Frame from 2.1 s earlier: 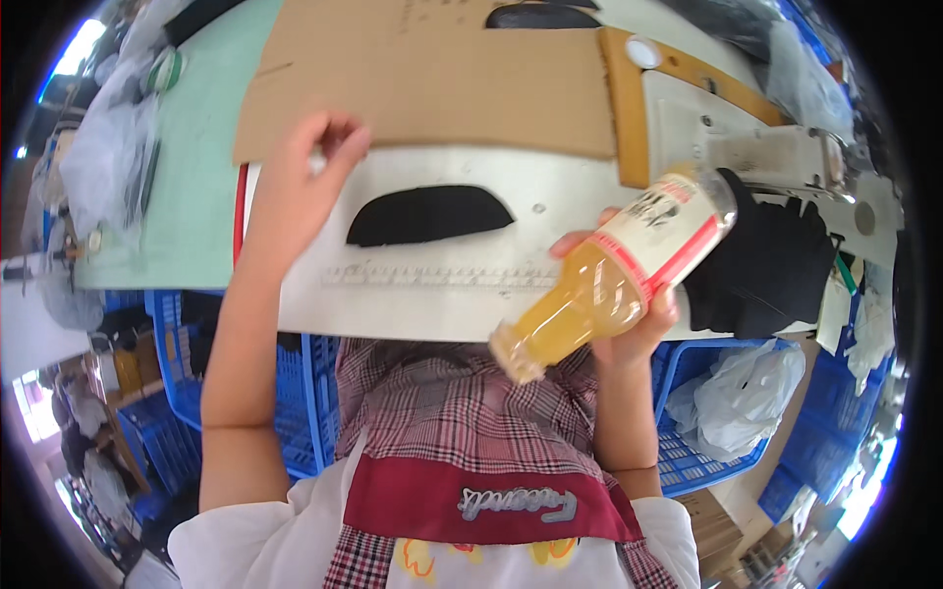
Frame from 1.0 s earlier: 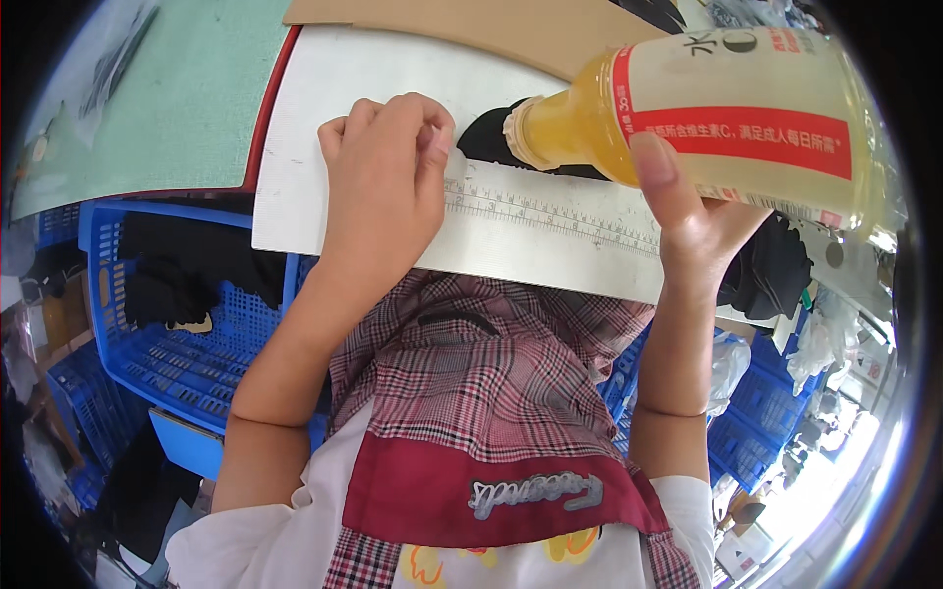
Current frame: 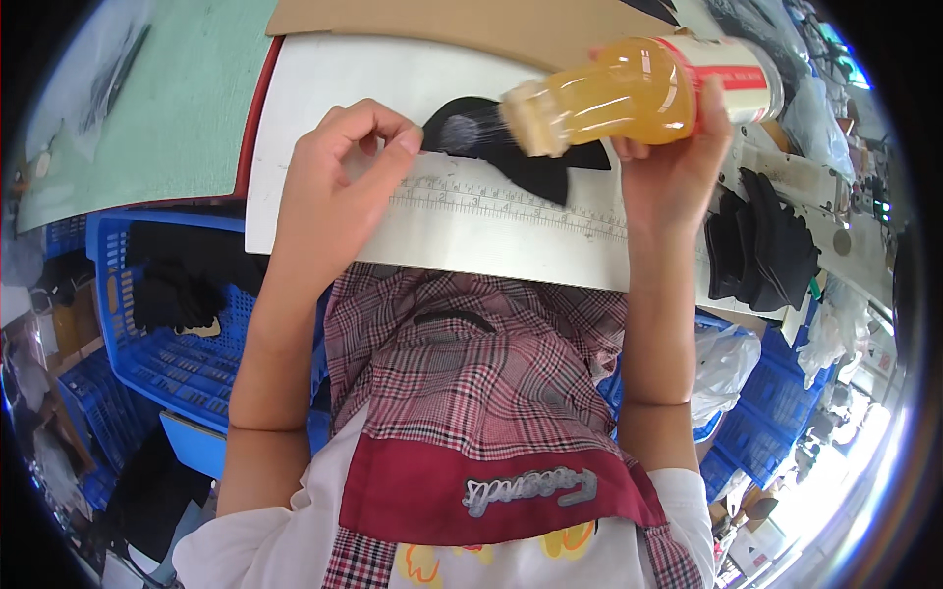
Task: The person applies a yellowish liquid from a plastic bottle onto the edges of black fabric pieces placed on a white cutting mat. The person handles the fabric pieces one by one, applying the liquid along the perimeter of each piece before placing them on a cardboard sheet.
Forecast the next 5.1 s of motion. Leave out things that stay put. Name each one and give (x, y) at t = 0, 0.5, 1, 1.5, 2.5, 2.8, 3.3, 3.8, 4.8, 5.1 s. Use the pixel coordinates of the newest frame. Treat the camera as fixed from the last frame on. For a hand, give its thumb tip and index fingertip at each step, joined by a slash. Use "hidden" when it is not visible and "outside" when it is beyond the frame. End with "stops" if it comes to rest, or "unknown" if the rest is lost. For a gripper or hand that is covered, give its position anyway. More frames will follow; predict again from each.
plastic bottle of yellow glue: (651, 91) (707, 236) (683, 233) (691, 192) (704, 145) (781, 174) (691, 97) (734, 201) (684, 243) (691, 244)
black half-moon fabric piece: (498, 143) (636, 82) (536, 130) (519, 135) (527, 135) (527, 135) (527, 135) (537, 132) (635, 21) (624, 19)
left hand: (411, 141)/(410, 142) (596, 33)/(605, 59) (437, 103)/(431, 111) (414, 132)/(405, 133) (437, 138)/(423, 139) (430, 136)/(416, 141) (440, 144)/(429, 145) (448, 114)/(436, 115) outside outside
right hand: (715, 90)/(652, 55) (764, 243)/(722, 186) (743, 242)/(687, 174) (754, 202)/(696, 145) (608, 188)/(655, 136) (727, 159)/(748, 144) (595, 130)/(640, 88) (795, 220)/(738, 149) (692, 281)/(651, 195) (706, 288)/(662, 197)

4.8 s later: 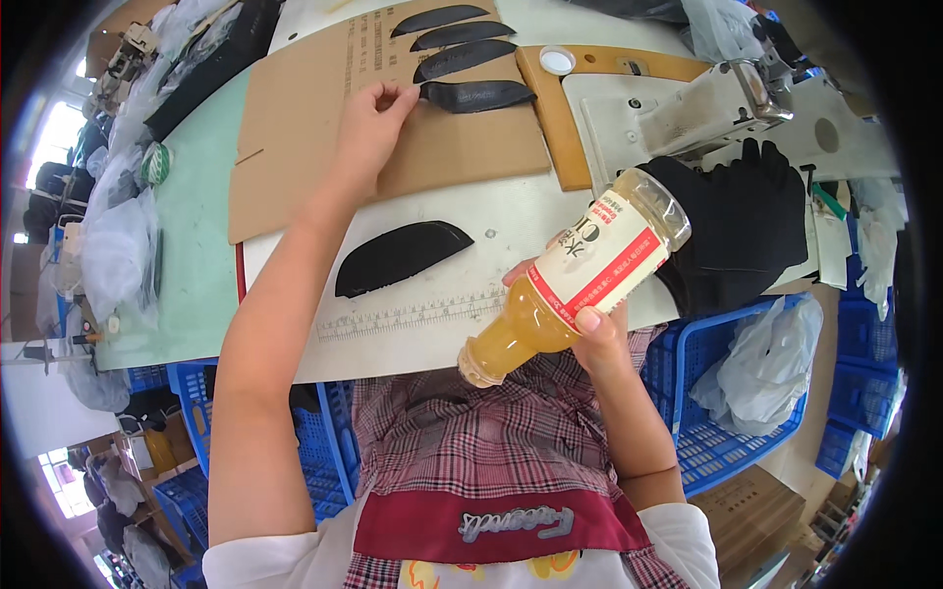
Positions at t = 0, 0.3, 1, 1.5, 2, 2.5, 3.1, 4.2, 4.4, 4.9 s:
plastic bottle of yellow glue: (585, 275) (585, 274) (548, 174) (388, 207) (594, 142) (424, 181) (631, 187) (593, 245) (595, 261) (597, 264)
black half-moon fabric piece: (401, 255) (401, 255) (401, 255) (401, 255) (401, 255) (401, 255) (401, 255) (424, 252) (416, 233) (536, 92)
left hand: (418, 88)/(417, 95) (401, 115)/(388, 113) (374, 284)/(367, 285) (385, 282)/(377, 281) (383, 281)/(375, 285) (384, 281)/(375, 285) (358, 287)/(357, 273) (371, 269)/(364, 270) (371, 225)/(384, 226) (455, 54)/(487, 56)
right hand: (580, 313)/(555, 243) (590, 315)/(561, 241) (539, 196)/(547, 134) (362, 291)/(370, 237) (547, 185)/(580, 142) (389, 245)/(399, 201) (640, 187)/(642, 148) (616, 260)/(580, 200) (607, 286)/(577, 221) (600, 291)/(579, 231)

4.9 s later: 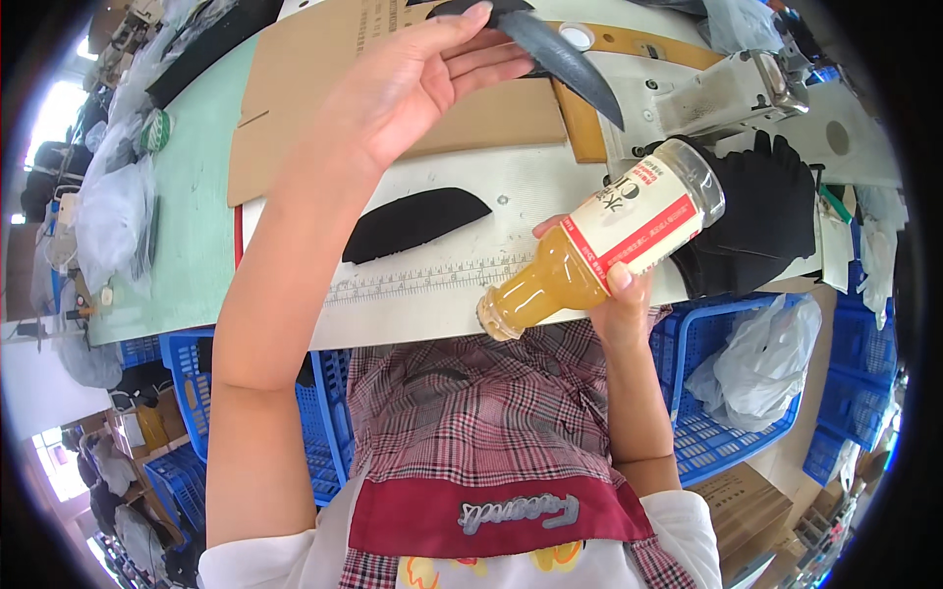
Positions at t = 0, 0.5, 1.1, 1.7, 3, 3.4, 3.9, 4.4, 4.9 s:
plastic bottle of yellow glue: (611, 239) (611, 239) (626, 193) (661, 211) (643, 190) (691, 219) (673, 225) (598, 164) (447, 164)
black half-moon fabric piece: (557, 53) (497, 99) (486, 107) stops
black half-moon fabric piece: (415, 222) (415, 222) (415, 222) (456, 211) (445, 218) stops
left hand: (472, 8)/(504, 15) (431, 106)/(418, 112) (386, 263)/(355, 226) (465, 240)/(453, 178) (408, 264)/(370, 221) (507, 238)/(466, 172) (523, 251)/(518, 181) (388, 248)/(378, 248) (398, 245)/(390, 244)
right hand: (616, 266)/(592, 204) (612, 270)/(586, 208) (663, 203)/(614, 146) (706, 219)/(649, 159) (682, 204)/(626, 140) (737, 235)/(685, 157) (716, 247)/(665, 164) (573, 191)/(600, 128) (396, 248)/(412, 182)

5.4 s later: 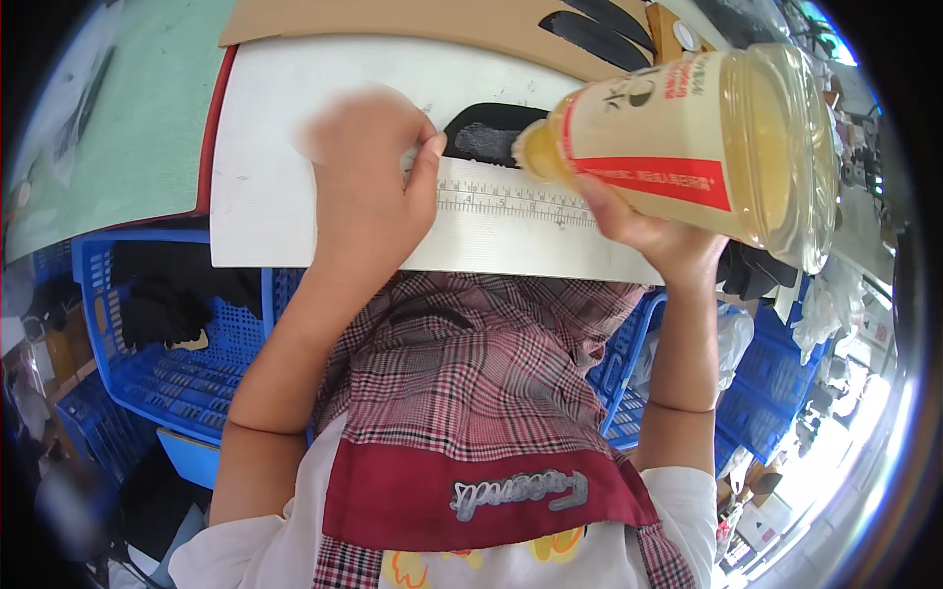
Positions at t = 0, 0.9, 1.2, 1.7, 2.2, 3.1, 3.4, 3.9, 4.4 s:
plastic bottle of yellow glue: (678, 141) (686, 101) (757, 187) (682, 205) (676, 208) (667, 227) (660, 216) (657, 235) (658, 224)
black half-moon fabric piece: (508, 135) (508, 135) (508, 135) (508, 135) (514, 135) (651, 30) outside outside outside
left hand: (431, 149)/(422, 147) (434, 152)/(427, 149) (423, 140)/(414, 138) (433, 168)/(417, 121) (421, 146)/(411, 127) outside outside unknown
right hand: (573, 185)/(603, 133) (591, 139)/(639, 90) (723, 188)/(751, 162) (728, 235)/(674, 155) (716, 241)/(662, 151) (693, 270)/(639, 180) (679, 257)/(628, 169) (672, 283)/(641, 196) (680, 266)/(642, 185)

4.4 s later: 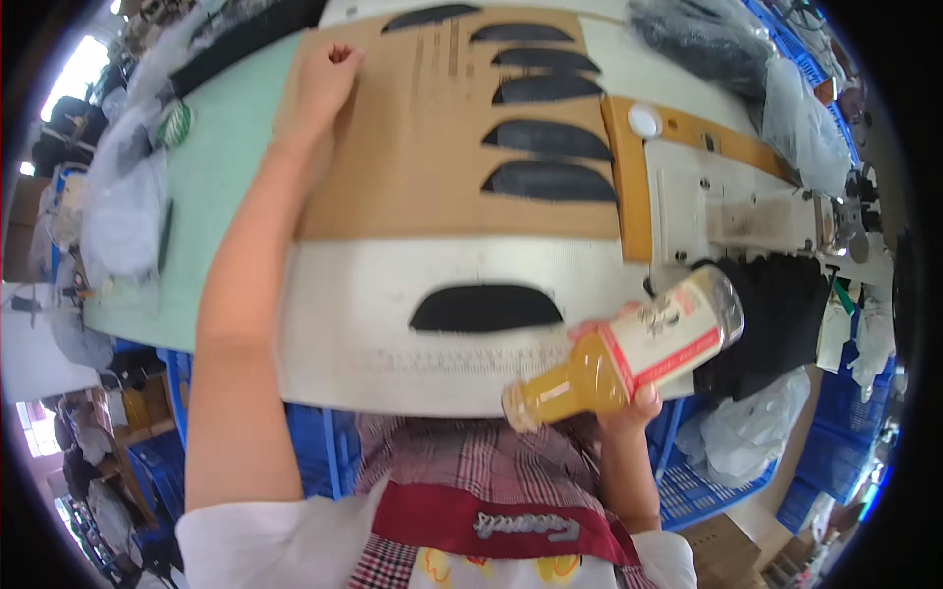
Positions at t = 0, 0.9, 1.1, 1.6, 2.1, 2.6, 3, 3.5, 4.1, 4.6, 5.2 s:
plastic bottle of yellow glue: (634, 349) (529, 275) (539, 279) (690, 273) (618, 249) (717, 297) (638, 348) (639, 350) (625, 344) (617, 349) (613, 354)
left hand: (365, 58)/(355, 61) (443, 310)/(438, 307) (442, 311)/(437, 309) (435, 307)/(429, 308) (438, 311)/(431, 311) (418, 312)/(418, 288) (430, 322)/(418, 289) (420, 315)/(421, 289) (411, 302)/(420, 305) (409, 309)/(413, 306) (407, 299)/(417, 307)
right hand: (642, 392)/(628, 306) (460, 337)/(493, 269) (464, 342)/(476, 278) (621, 290)/(660, 250) (540, 304)/(580, 248) (745, 317)/(725, 249) (669, 377)/(631, 294) (678, 375)/(627, 296) (683, 361)/(617, 289) (669, 373)/(613, 282) (659, 381)/(603, 288)

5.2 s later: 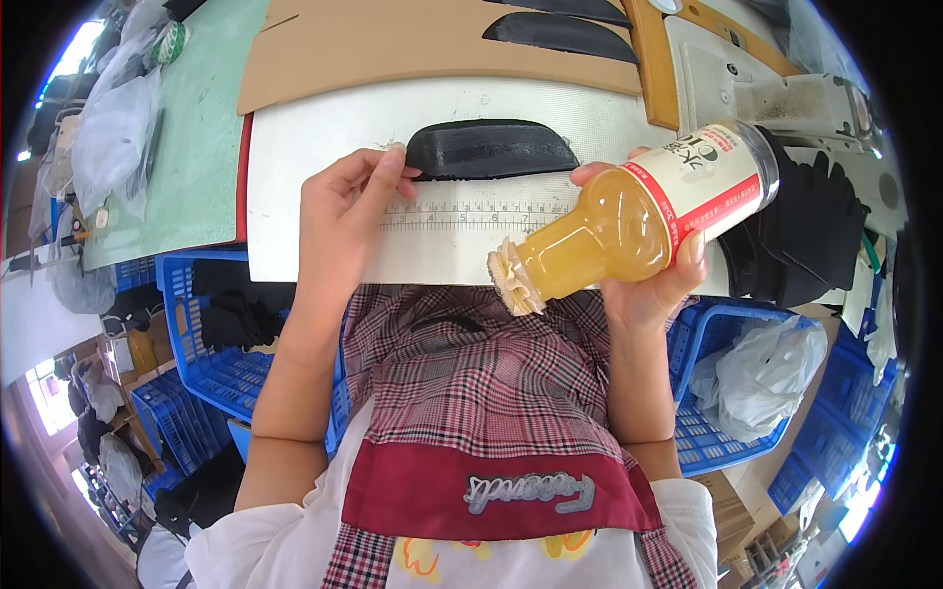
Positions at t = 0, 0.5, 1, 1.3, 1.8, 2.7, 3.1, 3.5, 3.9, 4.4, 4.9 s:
left hand: (398, 155)/(410, 171) (407, 158)/(408, 170) (402, 156)/(405, 168) (401, 157)/(406, 166) (390, 173)/(385, 171) (386, 167)/(382, 168) (393, 160)/(393, 163) (394, 154)/(395, 168) (385, 151)/(394, 162) (394, 159)/(397, 166) (392, 170)/(391, 166)
right hand: (704, 242)/(626, 145) (696, 242)/(617, 149) (693, 243)/(613, 152) stops

